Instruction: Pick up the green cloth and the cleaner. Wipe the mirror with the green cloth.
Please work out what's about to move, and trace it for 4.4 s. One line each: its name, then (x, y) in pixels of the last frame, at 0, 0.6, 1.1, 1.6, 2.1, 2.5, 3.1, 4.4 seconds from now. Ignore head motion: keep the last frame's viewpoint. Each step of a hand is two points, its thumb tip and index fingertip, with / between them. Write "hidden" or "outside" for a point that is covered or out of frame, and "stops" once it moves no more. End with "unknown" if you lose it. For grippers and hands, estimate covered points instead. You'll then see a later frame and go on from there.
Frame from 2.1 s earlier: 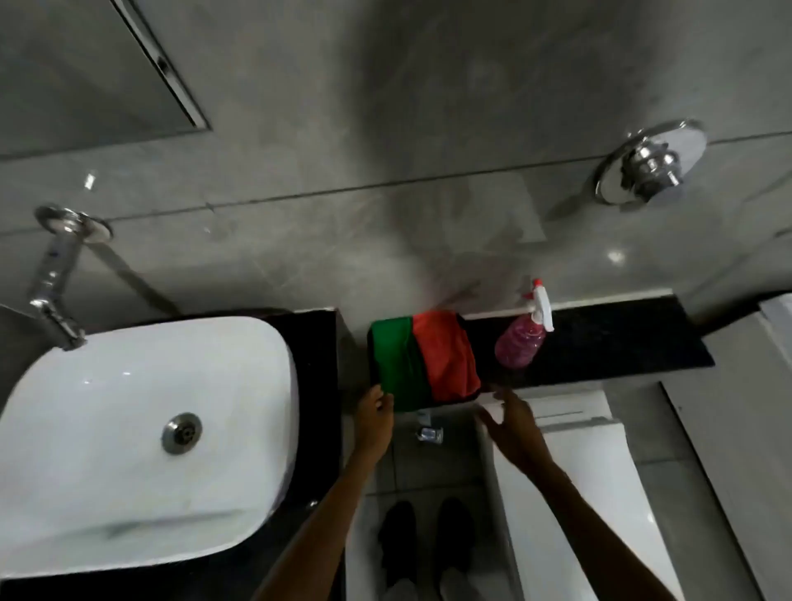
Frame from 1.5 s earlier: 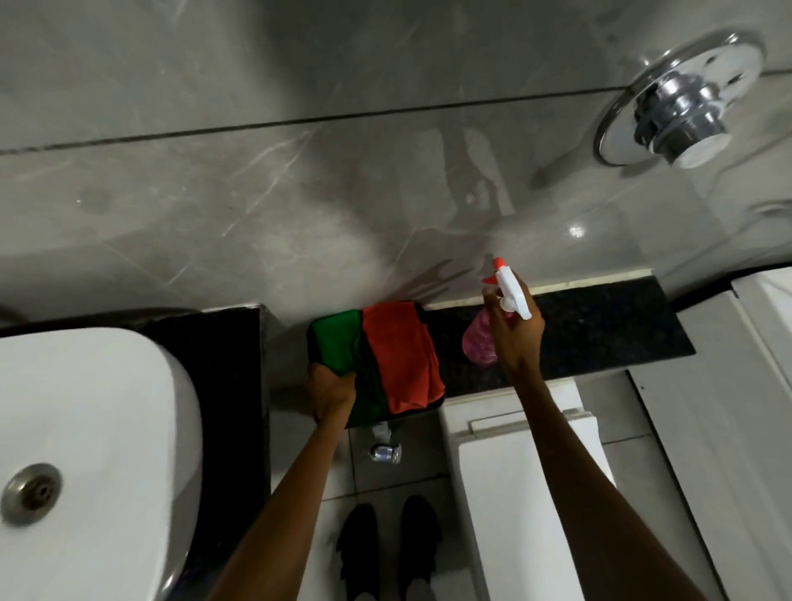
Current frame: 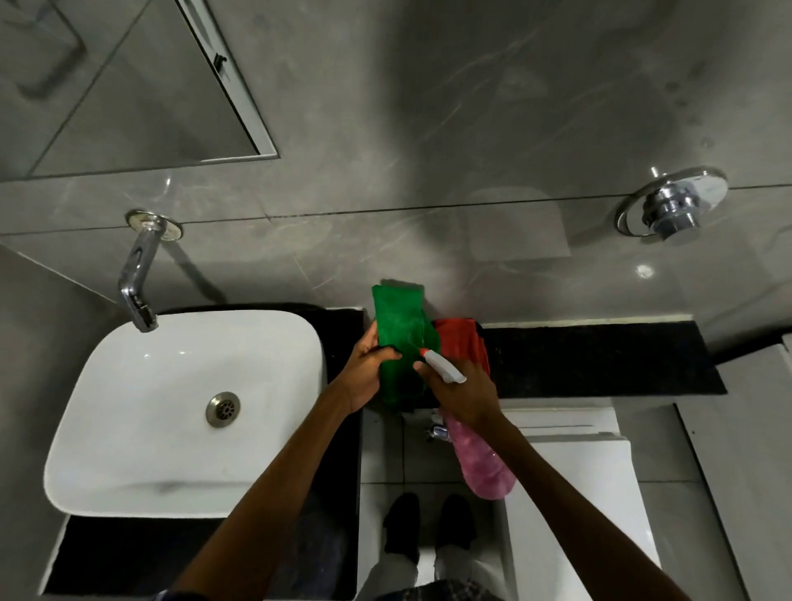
green cloth: (403, 337) (430, 353) (403, 356) (154, 174) outside outside hidden hidden
pink spray bottle: (471, 436) (533, 340) stops
left hand: (399, 361)/(400, 319) (426, 363)/(422, 327) (393, 367)/(396, 325) (80, 201)/(63, 110) outside outside outside outside
right hand: (417, 366)/(429, 379) (530, 319)/(544, 307) (508, 376)/(503, 386) (76, 115)/(93, 100) unknown

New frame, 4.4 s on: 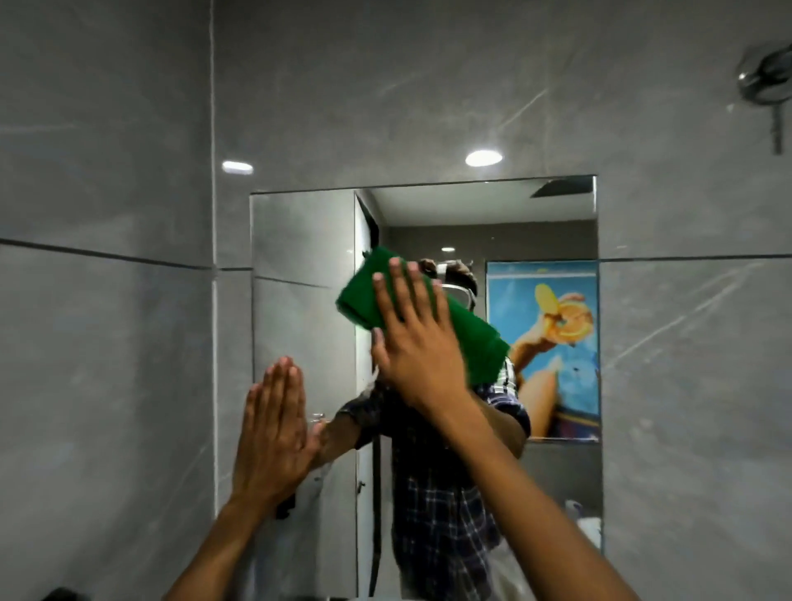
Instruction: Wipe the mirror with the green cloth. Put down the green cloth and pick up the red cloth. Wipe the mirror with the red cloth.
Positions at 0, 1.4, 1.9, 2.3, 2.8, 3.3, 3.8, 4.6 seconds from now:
green cloth: (421, 318) outside outside outside outside outside hidden hidden
red cloth: outside outside outside outside outside outside (566, 458) (541, 385)
left hand: (312, 422)/(290, 371) outside outside outside outside outside (552, 461)/(524, 407) (311, 418)/(280, 376)
right hand: (380, 328)/(392, 271) outside outside outside outside outside (590, 454)/(610, 419) (486, 374)/(539, 346)

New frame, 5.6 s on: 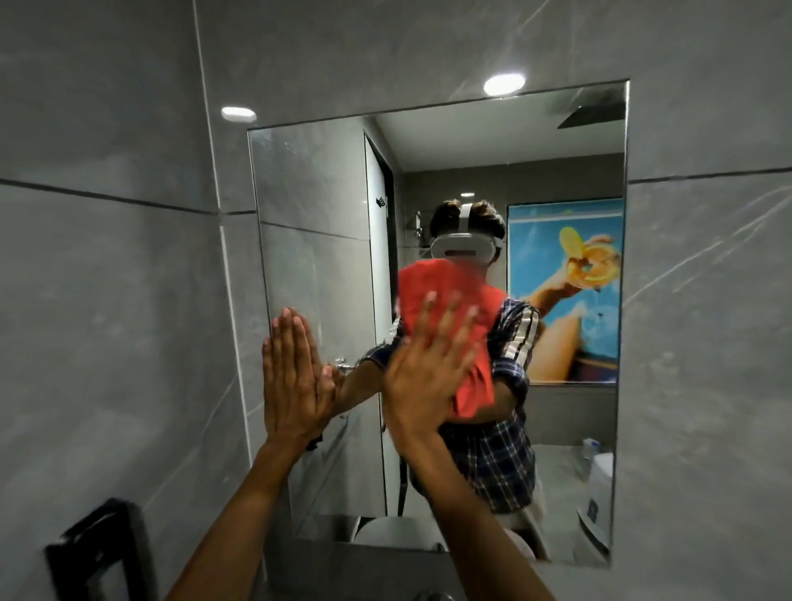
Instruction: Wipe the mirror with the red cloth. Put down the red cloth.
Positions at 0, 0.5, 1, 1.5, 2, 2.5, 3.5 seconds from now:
red cloth: (450, 328) (606, 256) (337, 261) (565, 139) (267, 238) (426, 546) outside
left hand: (320, 365)/(296, 321) (322, 365)/(299, 327) (325, 362)/(302, 328) (324, 368)/(299, 324) (337, 374)/(308, 338) (430, 600)/(444, 558) outside
right hand: (411, 332)/(444, 291) (575, 262)/(620, 219) (337, 302)/(309, 250) (516, 152)/(566, 102) (270, 276)/(239, 222) (460, 570)/(439, 517) outside

